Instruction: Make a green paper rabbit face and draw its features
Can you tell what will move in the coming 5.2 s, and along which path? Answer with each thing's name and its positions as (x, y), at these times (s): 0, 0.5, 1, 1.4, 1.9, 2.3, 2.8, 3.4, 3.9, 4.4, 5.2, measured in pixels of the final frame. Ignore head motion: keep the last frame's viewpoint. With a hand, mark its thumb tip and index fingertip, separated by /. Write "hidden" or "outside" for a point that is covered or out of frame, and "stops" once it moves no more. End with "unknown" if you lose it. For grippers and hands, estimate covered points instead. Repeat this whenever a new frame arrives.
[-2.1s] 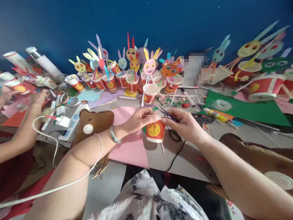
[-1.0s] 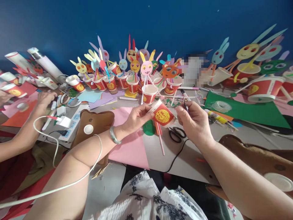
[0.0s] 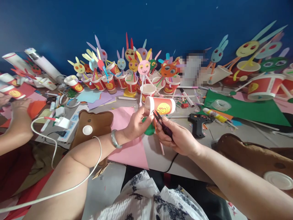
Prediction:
red paper cup with gold emblem: (160, 107) (159, 106) (159, 107) (159, 108) (156, 109) (156, 110) (155, 111) (155, 113) (156, 115) (157, 118) (154, 124)
small black thread snips: (163, 125) (163, 127) (162, 126) (162, 125) (164, 122) (166, 121) (166, 120) (168, 121) (169, 120) (171, 121) (171, 118)
right hand: (161, 114)/(160, 128) (162, 115)/(159, 129) (162, 117)/(159, 130) (162, 117)/(159, 129) (163, 115)/(163, 127) (163, 113)/(166, 126) (164, 113)/(168, 126) (165, 112)/(168, 126) (165, 114)/(171, 128) (168, 112)/(175, 127) (166, 120)/(174, 124)

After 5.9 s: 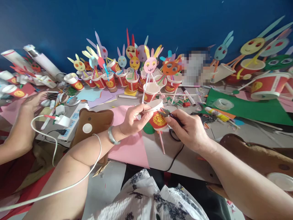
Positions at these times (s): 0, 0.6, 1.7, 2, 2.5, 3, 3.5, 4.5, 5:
red paper cup with gold emblem: (157, 116) (156, 112) (160, 122) (159, 122) (156, 124) (155, 130) (154, 131) (157, 115) (163, 121)
small black thread snips: (172, 117) (171, 116) (172, 118) (172, 118) (171, 117) (170, 119) (168, 120) (171, 120) (172, 116)
left hand: (154, 112)/(151, 116) (156, 117)/(154, 118) (157, 115)/(153, 118) (157, 114)/(153, 117) (157, 113)/(151, 117) (157, 117)/(153, 119) (154, 119)/(151, 121) (156, 107)/(148, 116) (159, 114)/(158, 115)

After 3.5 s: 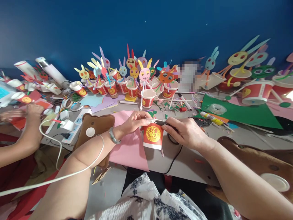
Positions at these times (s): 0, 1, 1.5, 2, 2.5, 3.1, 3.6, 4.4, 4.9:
red paper cup with gold emblem: (153, 134) (155, 119) (161, 125) (160, 128) (159, 131) (154, 125) (154, 128) (154, 124) (153, 126)
small black thread snips: (165, 124) (168, 123) (169, 120) (168, 121) (181, 109) (165, 123) (164, 127) (167, 123) (167, 128)
left hand: (152, 122)/(149, 124) (154, 112)/(147, 120) (156, 118)/(156, 119) (157, 119)/(155, 123) (157, 123)/(153, 124) (154, 120)/(148, 122) (158, 122)/(145, 123) (156, 121)/(147, 126) (154, 125)/(152, 126)
right hand: (164, 125)/(169, 129) (160, 125)/(168, 127) (164, 121)/(169, 125) (164, 122)/(174, 129) (175, 115)/(176, 117) (161, 125)/(166, 128) (159, 128)/(164, 126) (163, 125)/(170, 127) (163, 129)/(172, 133)

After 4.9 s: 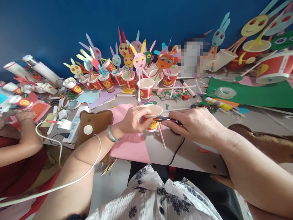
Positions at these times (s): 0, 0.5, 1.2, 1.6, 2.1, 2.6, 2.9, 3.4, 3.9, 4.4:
red paper cup with gold emblem: (152, 119) (153, 121) (158, 116) (159, 114) (162, 114) (157, 116) (159, 117) (160, 116) (160, 115) (158, 111)
small black thread snips: (168, 120) (168, 121) (170, 114) (169, 114) (169, 114) (168, 117) (170, 117) (167, 114) (166, 113) (165, 112)
left hand: (153, 118)/(151, 119) (153, 120)/(151, 120) (156, 112)/(151, 114) (157, 113)/(154, 115) (157, 113)/(154, 114) (157, 116)/(154, 117) (157, 115)/(154, 117) (157, 112)/(153, 115) (157, 110)/(153, 113) (154, 109)/(153, 110)
right hand: (163, 121)/(174, 124) (163, 120)/(176, 126) (163, 114)/(176, 121) (164, 114)/(174, 121) (164, 115)/(173, 121) (165, 117)/(174, 122) (166, 116)/(176, 123) (163, 114)/(167, 118) (161, 113)/(168, 118) (159, 111)/(166, 116)

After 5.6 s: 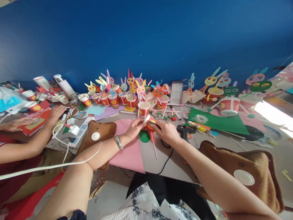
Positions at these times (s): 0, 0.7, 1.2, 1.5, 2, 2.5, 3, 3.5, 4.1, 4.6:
red paper cup with gold emblem: (151, 123) (151, 121) (152, 122) (152, 122) (152, 122) (149, 123) (162, 113) (158, 114) (150, 118) (150, 124)
small black thread snips: (155, 124) (154, 125) (153, 125) (153, 125) (156, 123) (160, 121) (171, 119) (171, 116) (157, 130) (170, 120)
left hand: (149, 122)/(147, 123) (149, 122)/(148, 123) (150, 123)/(148, 124) (150, 122)/(147, 124) (150, 122)/(148, 123) (144, 117)/(144, 125) (146, 117)/(144, 125) (153, 132)/(152, 133) (151, 125)/(153, 122) (152, 127)/(152, 119)
right hand: (151, 124)/(155, 127) (151, 125)/(155, 127) (151, 125)/(155, 128) (151, 125)/(155, 127) (154, 121)/(158, 128) (152, 125)/(154, 127) (163, 114)/(163, 116) (159, 117)/(159, 118) (152, 129)/(155, 127) (156, 125)/(163, 123)

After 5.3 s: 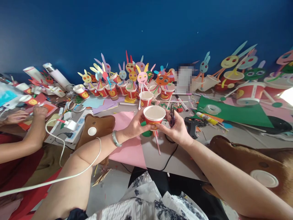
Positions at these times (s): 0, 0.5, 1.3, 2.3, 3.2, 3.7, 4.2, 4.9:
red paper cup with gold emblem: (154, 117) (154, 121) (154, 120) (152, 123) (150, 117) (149, 117) (150, 113) (146, 126)
small black thread snips: (172, 116) (171, 114) (175, 109) (170, 118) (161, 120) (162, 121) (162, 121) (160, 126)
left hand: (156, 126)/(153, 109) (153, 121)/(152, 120) (150, 125)/(151, 125) (154, 117)/(150, 119) (152, 115)/(149, 117) (151, 115)/(147, 117) (150, 112)/(147, 115) (148, 120)/(138, 121)
right hand: (154, 126)/(165, 120) (153, 124)/(168, 120) (161, 114)/(170, 117) (162, 119)/(171, 122) (157, 122)/(164, 123) (156, 123)/(164, 125) (156, 121)/(163, 125) (156, 127)/(165, 125)

